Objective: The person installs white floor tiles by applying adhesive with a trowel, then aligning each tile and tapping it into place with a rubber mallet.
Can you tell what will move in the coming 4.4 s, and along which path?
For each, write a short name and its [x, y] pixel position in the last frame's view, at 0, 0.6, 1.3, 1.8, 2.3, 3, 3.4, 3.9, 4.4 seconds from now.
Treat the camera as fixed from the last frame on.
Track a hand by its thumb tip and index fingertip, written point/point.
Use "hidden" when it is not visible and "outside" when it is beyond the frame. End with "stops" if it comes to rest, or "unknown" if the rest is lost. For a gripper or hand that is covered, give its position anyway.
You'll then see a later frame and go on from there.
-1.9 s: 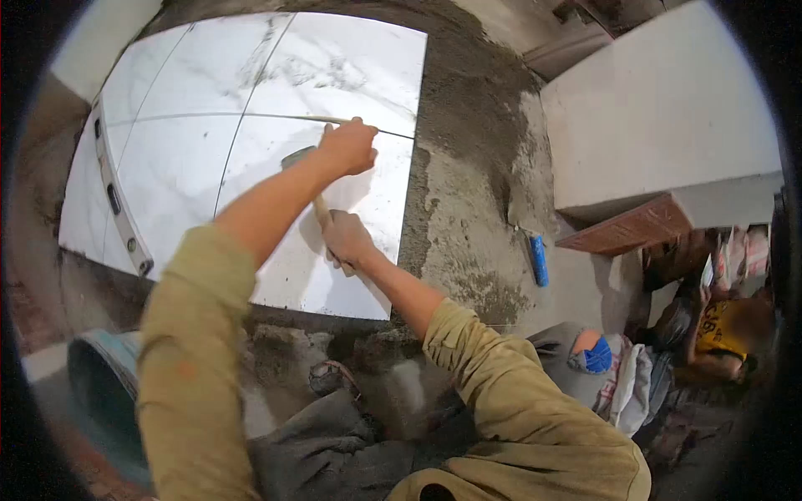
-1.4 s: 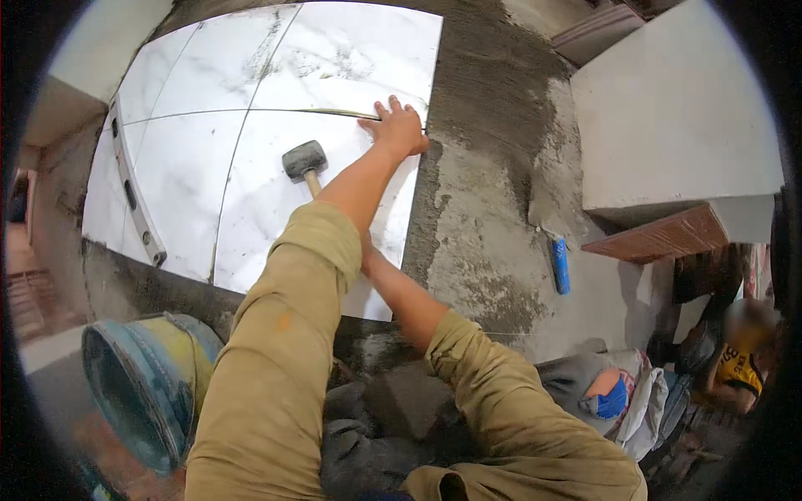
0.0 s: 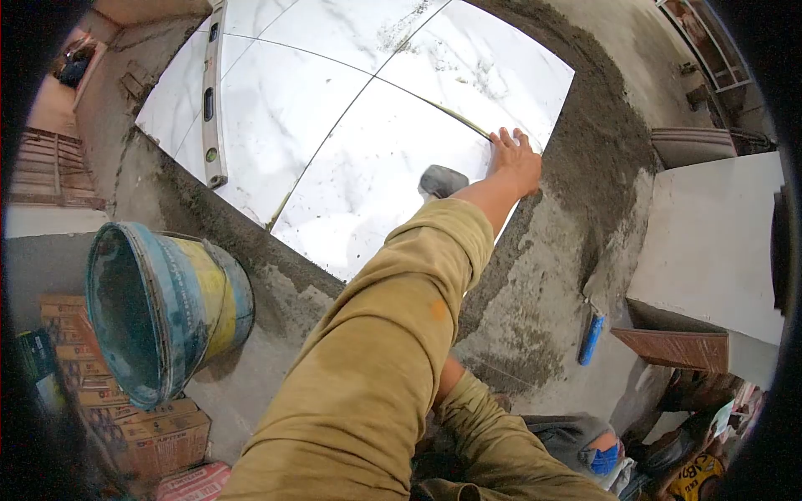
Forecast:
rubber mallet with wooden handle: [442, 185] [431, 188] [426, 189] [421, 199] [437, 216] [428, 215] [404, 213] [376, 213] [391, 214]
left hand: [529, 184]/[523, 149] [534, 184]/[523, 145] [532, 194]/[528, 147] [531, 191]/[526, 146] [343, 86]/[343, 86] [358, 225]/[331, 186] [359, 227]/[321, 182] unknown
right hand: [402, 259]/[398, 255] [393, 270]/[392, 266] [385, 264]/[387, 259] [407, 257]/[404, 268] [425, 242]/[431, 259] [417, 249]/[424, 263] [409, 233]/[412, 253] [378, 240]/[389, 256] [410, 243]/[432, 249]

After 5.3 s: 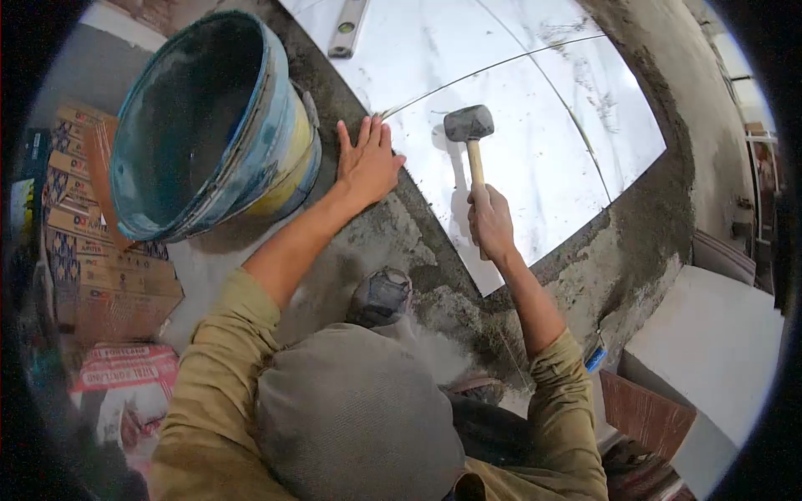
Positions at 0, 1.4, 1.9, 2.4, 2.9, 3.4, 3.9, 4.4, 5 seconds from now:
rubber mallet with wooden handle: [474, 154] [563, 389] [573, 409] [576, 429] [588, 394] [612, 389] [607, 422] [612, 377] [596, 398]
blue sponge: hidden hidden hidden hidden [465, 11] [557, 99] [615, 144] [531, 47] [363, 116]
left hand: [400, 157]/[383, 125] [230, 94]/[238, 84] [213, 103]/[221, 92] [181, 120]/[185, 109] [477, 8]/outside [571, 106]/[566, 93] [629, 132]/[632, 145] [528, 41]/[541, 35] [371, 98]/[384, 103]
right hand: [475, 187]/[470, 208] [590, 394]/[588, 394] [591, 425]/[590, 425] [592, 438]/[590, 439] [604, 413]/[601, 410] [623, 408]/[624, 406] [615, 440]/[615, 437] [623, 393]/[623, 389] [612, 408]/[612, 406]

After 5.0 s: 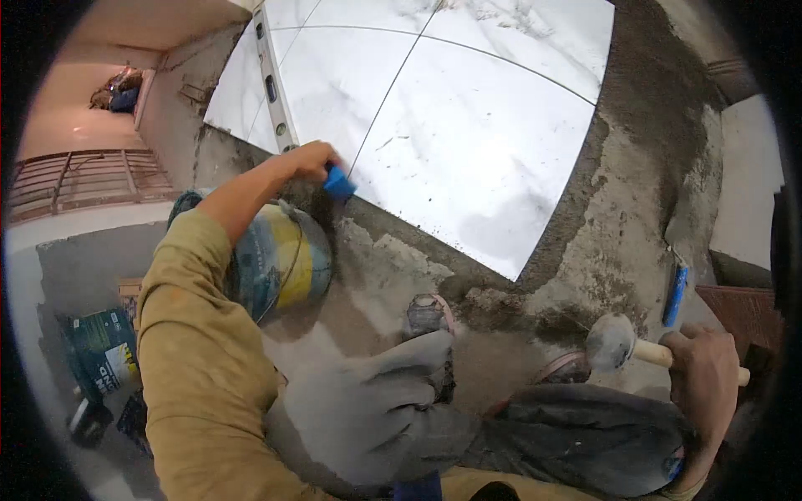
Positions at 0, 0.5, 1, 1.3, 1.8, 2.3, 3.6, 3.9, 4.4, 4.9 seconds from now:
rubber mallet with wooden handle: [652, 353] [654, 372] [653, 393] [658, 401] [664, 390] [669, 385] [680, 362] [674, 380] [661, 398] [652, 397]
blue sponge: [338, 184] [329, 154] [411, 201] [545, 287] [355, 139] [421, 122] [502, 81] [581, 89] [475, 292] hidden
left hand: [321, 175]/[335, 171] [321, 152]/[317, 144] [408, 198]/[399, 196] [534, 284]/[537, 276] [354, 134]/[348, 133] [419, 116]/[417, 121] [509, 89]/[493, 78] [580, 83]/[579, 71] [457, 295]/[482, 274] [203, 231]/[217, 225]
right hand: [676, 359]/[676, 356] [676, 380]/[676, 374] [675, 398]/[675, 389] [676, 408]/[677, 401] [684, 400]/[683, 392] [688, 395]/[687, 393] [698, 383]/[701, 373] [692, 399]/[696, 389] [684, 410]/[687, 406] [672, 415]/[673, 412]

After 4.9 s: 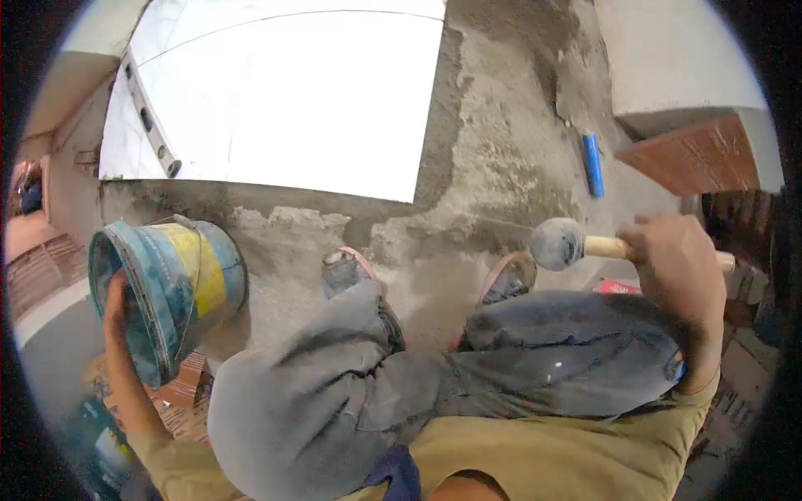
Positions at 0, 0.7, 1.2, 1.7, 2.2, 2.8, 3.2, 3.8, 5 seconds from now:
rubber mallet with wooden handle: [604, 247] [576, 227] [571, 212] [545, 155] [466, 87] outside [572, 14] [571, 30] outside
silver spirit level: [145, 118] [145, 118] [145, 118] [145, 118] [140, 95] [124, 90] [262, 76] [357, 172] [418, 129]
left hand: [120, 273]/[131, 265] [108, 269]/[108, 270] [49, 297]/[50, 280] [126, 115]/[125, 116] [159, 108]/[161, 112] outside/[138, 17] [325, 45]/[283, 54] [370, 199]/[342, 168] [394, 241]/[393, 196]
right hand: [639, 255]/[639, 253] [625, 236]/[618, 230] [612, 215]/[610, 210] [594, 169]/[590, 162] [526, 86]/[525, 86] [513, 5]/[514, 13] [544, 28]/[545, 29] [547, 44]/[551, 45] [387, 34]/[386, 27]

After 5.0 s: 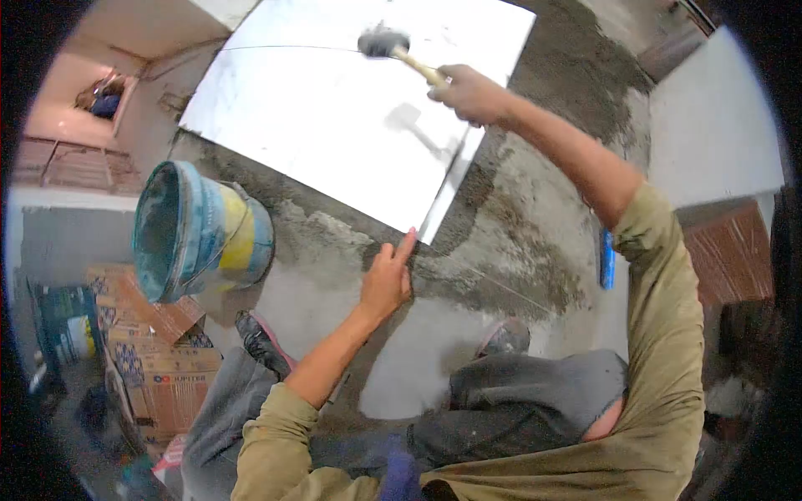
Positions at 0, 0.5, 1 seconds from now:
rubber mallet with wooden handle: [414, 63] [350, 118] [359, 126]
silver spirit level: [449, 182] [450, 169] [461, 166]
right hand: [432, 96]/[437, 91] [363, 140]/[366, 134] [470, 115]/[472, 104]

